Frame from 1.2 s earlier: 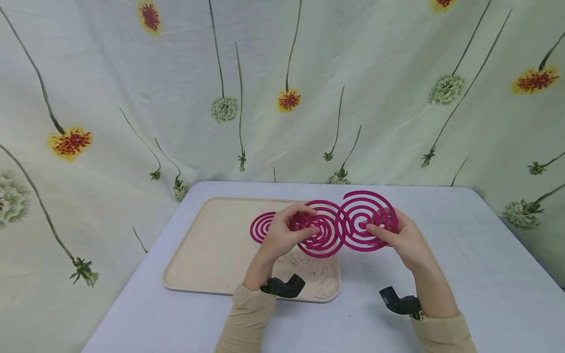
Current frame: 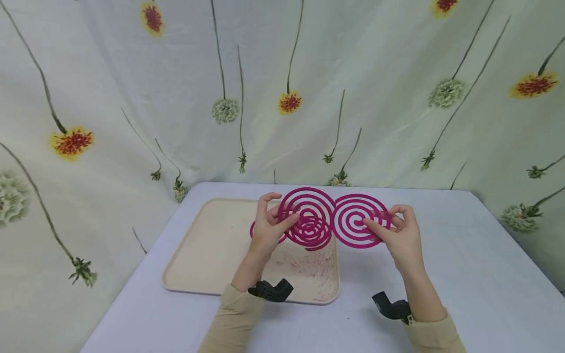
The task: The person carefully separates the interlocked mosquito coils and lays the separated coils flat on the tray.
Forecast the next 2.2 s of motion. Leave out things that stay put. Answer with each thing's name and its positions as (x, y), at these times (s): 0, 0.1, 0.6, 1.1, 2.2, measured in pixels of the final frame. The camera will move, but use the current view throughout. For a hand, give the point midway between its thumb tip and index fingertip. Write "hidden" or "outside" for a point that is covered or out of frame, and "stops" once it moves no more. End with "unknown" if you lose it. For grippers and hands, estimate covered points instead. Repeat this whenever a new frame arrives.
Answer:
magenta spiral mosquito coil: (307, 214) (303, 218) (282, 225) (268, 235) (262, 262)
magenta spiral mosquito coil: (360, 221) (357, 225) (341, 238) (325, 259) (314, 269)
left hand: (277, 204) (274, 207) (255, 210) (246, 220) (248, 241)
right hand: (368, 216) (363, 217) (348, 222) (331, 242) (320, 253)

